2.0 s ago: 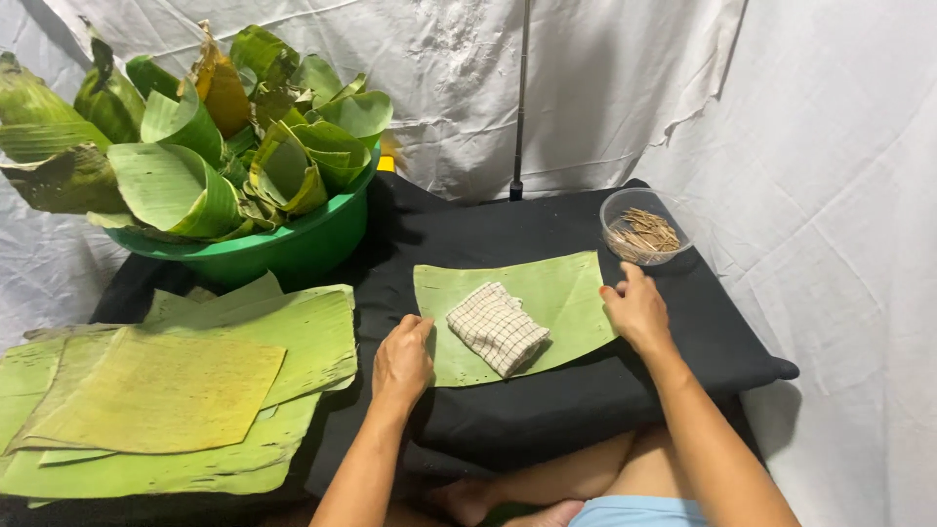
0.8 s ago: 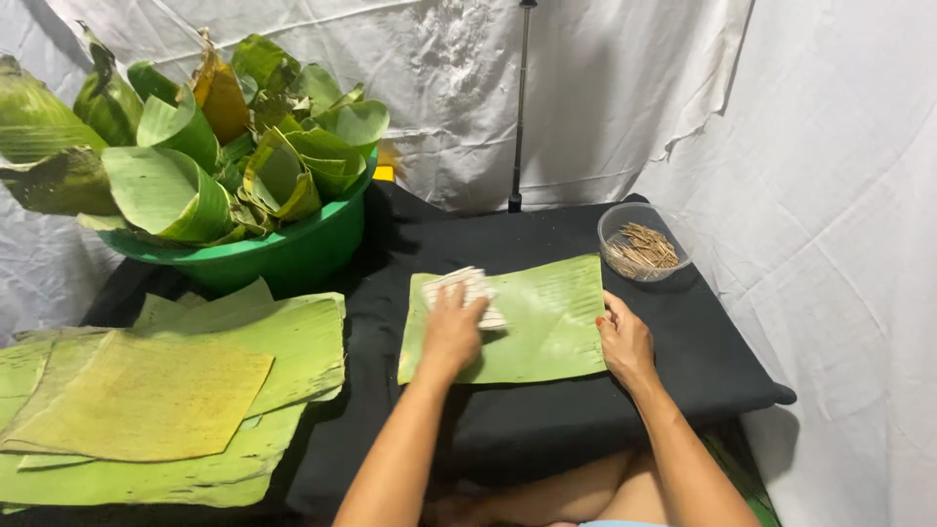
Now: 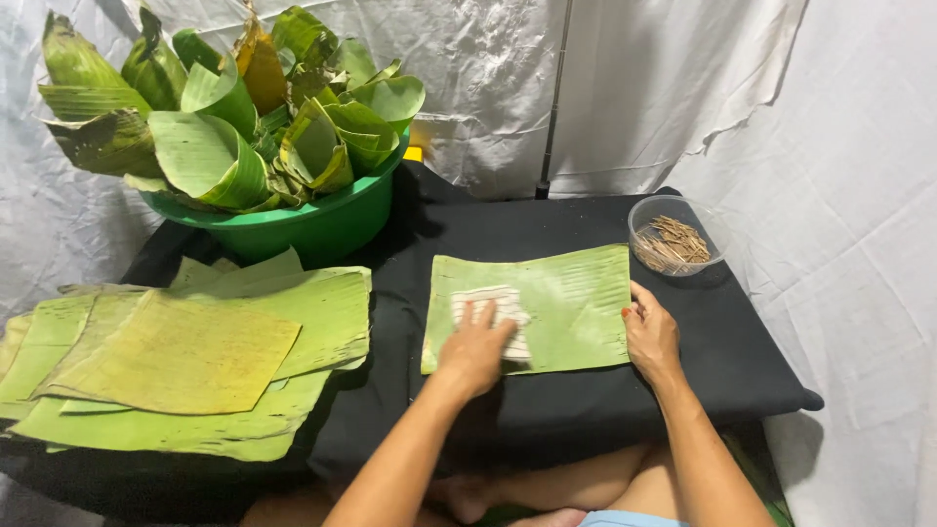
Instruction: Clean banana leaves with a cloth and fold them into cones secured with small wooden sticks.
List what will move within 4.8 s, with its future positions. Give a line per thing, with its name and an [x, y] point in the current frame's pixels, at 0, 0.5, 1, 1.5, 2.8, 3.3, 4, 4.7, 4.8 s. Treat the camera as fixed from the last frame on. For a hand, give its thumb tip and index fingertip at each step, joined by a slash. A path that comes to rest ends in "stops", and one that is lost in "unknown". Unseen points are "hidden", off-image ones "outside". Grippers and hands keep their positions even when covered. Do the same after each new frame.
green banana leaf piece: [533, 310] [522, 308] [532, 309] [512, 309] [519, 310] [520, 303] [531, 310] [544, 301] [550, 309]
folded checkered cloth: [490, 322] [572, 317] [457, 282] [552, 302] [562, 296] [539, 307] [693, 316] [676, 344] [677, 337]
left hand: [484, 352]/[513, 332] [567, 352]/[596, 324] [468, 304]/[480, 284] [547, 336]/[576, 309] [472, 342]/[466, 308] [472, 339]/[466, 306] [469, 379]/[473, 317] [444, 274]/[447, 272] [439, 256]/[443, 253]
right hand: [628, 313]/[628, 280] [629, 311]/[625, 280] [631, 312]/[626, 280] [629, 310]/[625, 281] [528, 320]/[525, 295] [541, 340]/[510, 318] [651, 346]/[616, 317] [664, 287]/[658, 284] [666, 265]/[662, 263]

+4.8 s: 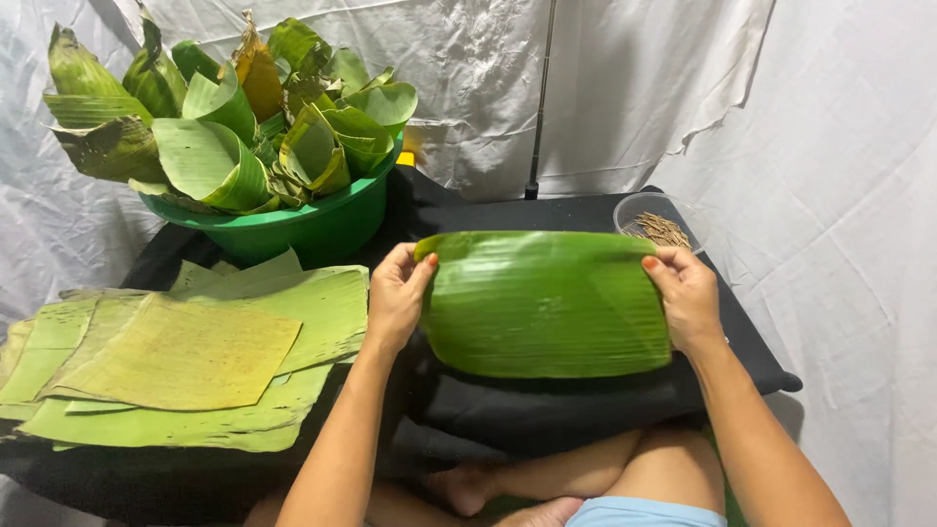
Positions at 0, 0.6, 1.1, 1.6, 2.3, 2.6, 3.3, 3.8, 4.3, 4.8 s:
green banana leaf piece: [542, 303] [526, 306] [518, 309] [524, 306] [520, 312] [532, 295] [537, 298] [533, 298] [516, 307] [523, 308]
folded checkered cloth: [663, 327] [670, 299] [561, 282] [573, 274] [562, 274] [488, 313] [503, 311] [515, 323] [527, 294] [474, 278]
left hand: [434, 255]/[438, 252] [450, 296]/[446, 275] [447, 312]/[457, 306] [446, 312]/[460, 309] [445, 314]/[461, 308] [443, 316]/[461, 306] [442, 318]/[460, 305] [458, 304]/[448, 299] [546, 318]/[546, 288] [503, 298]/[495, 269]
right hand: [650, 258]/[646, 256] [654, 324]/[636, 290] [553, 302]/[556, 279] [568, 293]/[567, 273] [555, 288]/[552, 268] [498, 337]/[480, 307] [500, 334]/[493, 304] [602, 290]/[604, 273] stops

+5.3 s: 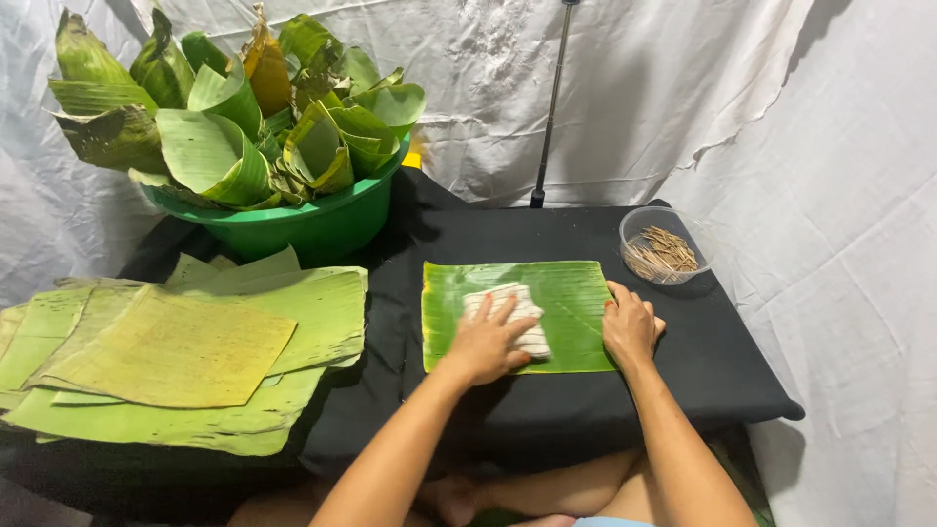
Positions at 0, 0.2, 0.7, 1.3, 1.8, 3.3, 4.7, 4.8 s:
green banana leaf piece: [527, 315] [518, 317] [516, 318] [510, 318] [523, 318] [506, 314] [540, 309] [539, 297]
folded checkered cloth: [505, 321] [451, 324] [531, 313] [543, 297] [467, 297] [692, 334] stops
left hand: [527, 357]/[535, 322] [466, 359]/[477, 324] [553, 351]/[563, 315] [569, 331]/[570, 299] [488, 330]/[493, 299] [475, 341]/[464, 311] [449, 298]/[459, 285] [447, 282]/[443, 269]
right hand: [609, 298]/[608, 283] [609, 298]/[608, 283] [608, 299]/[607, 283] [610, 299]/[608, 285] [610, 303]/[607, 283] [599, 295]/[612, 271] [643, 326]/[627, 304] [660, 299]/[646, 278]

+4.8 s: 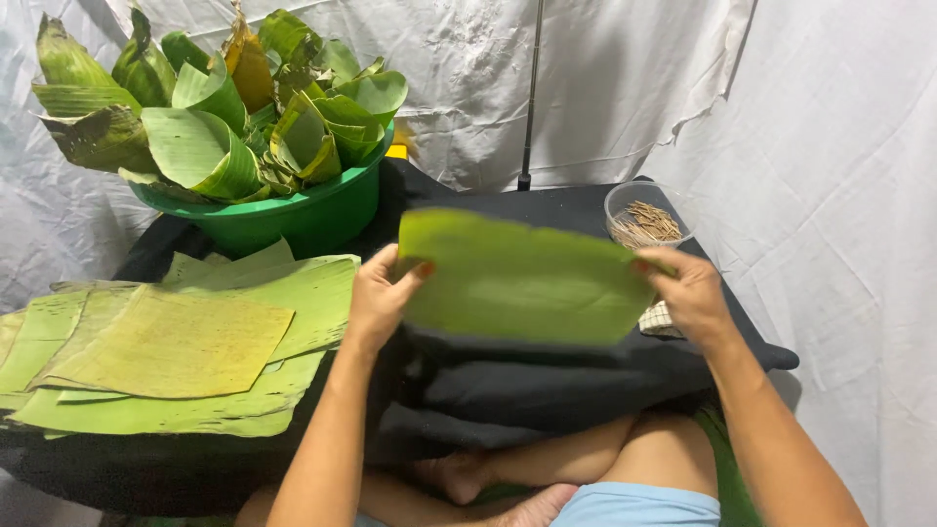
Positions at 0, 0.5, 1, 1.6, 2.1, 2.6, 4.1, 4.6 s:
green banana leaf piece: [524, 277] [517, 309] [520, 299] [512, 290] [501, 269] [492, 283] [496, 321] [494, 319]
left hand: [433, 267]/[429, 255] [425, 309]/[424, 277] [447, 314]/[451, 305] [444, 309]/[400, 242] [446, 291]/[395, 235] [432, 280]/[423, 273] [438, 301]/[465, 272] [437, 301]/[468, 272]
right hand: [642, 272]/[627, 252] [610, 283]/[624, 251] [588, 301]/[608, 249] [591, 294]/[605, 250] [574, 304]/[587, 287] [573, 300]/[581, 283] [530, 250]/[503, 287] [501, 276]/[497, 295]

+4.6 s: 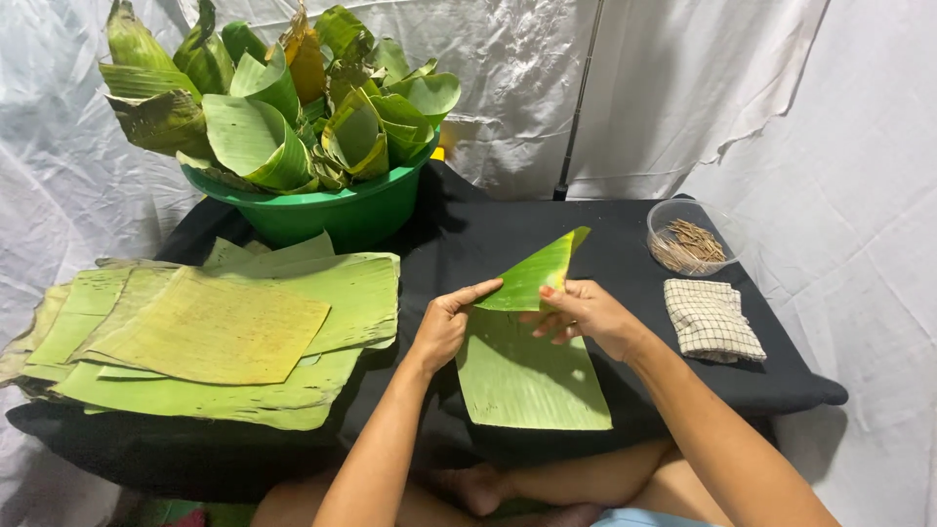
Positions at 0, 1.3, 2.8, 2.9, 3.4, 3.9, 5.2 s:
green banana leaf piece: [527, 332] [530, 329] [550, 315] [554, 314] [578, 324] [583, 314] [553, 243]
left hand: [469, 309]/[503, 283] [469, 289]/[469, 281] [474, 298]/[475, 282] [477, 302]/[478, 284] [494, 325]/[500, 306] [535, 360]/[550, 318] [551, 293]/[508, 245]
right hand: [538, 290]/[531, 309] [580, 314]/[590, 297] [587, 334]/[575, 308] [586, 321]/[578, 304] [621, 292]/[589, 262] [613, 267]/[588, 261] [556, 269]/[607, 236]

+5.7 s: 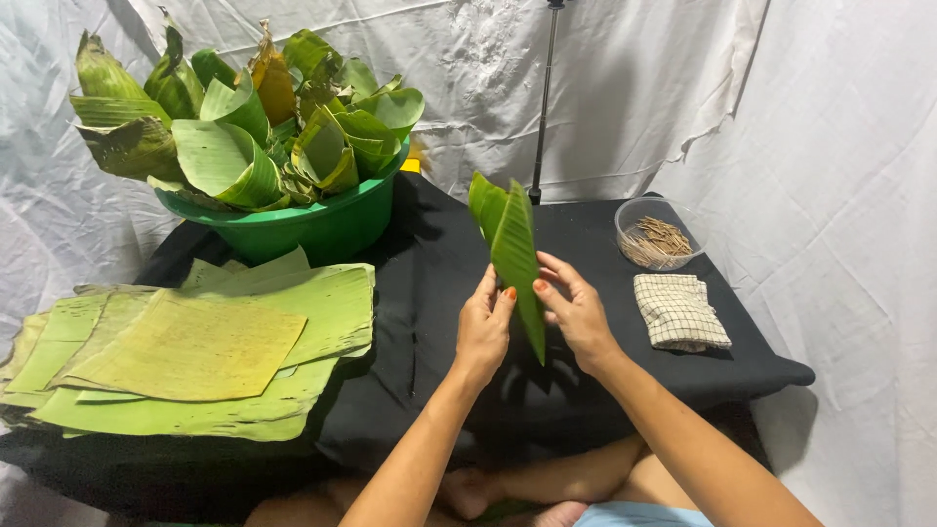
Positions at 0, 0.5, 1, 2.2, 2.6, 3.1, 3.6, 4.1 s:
green banana leaf piece: [514, 256] [520, 253] [531, 273] [555, 226] [574, 225] [569, 224] stops
left hand: [507, 286]/[493, 256] [528, 282]/[465, 216] [513, 239]/[518, 241] [563, 234]/[515, 181] [589, 233]/[598, 211] [590, 226]/[592, 210] [581, 234]/[581, 220] [582, 233]/[583, 219]
right hand: [533, 279]/[537, 252] [542, 296]/[536, 264] [535, 325]/[535, 285] [613, 254]/[613, 244] [636, 242]/[635, 232] [640, 236]/[637, 226] [639, 262]/[635, 258] [650, 240]/[649, 239]

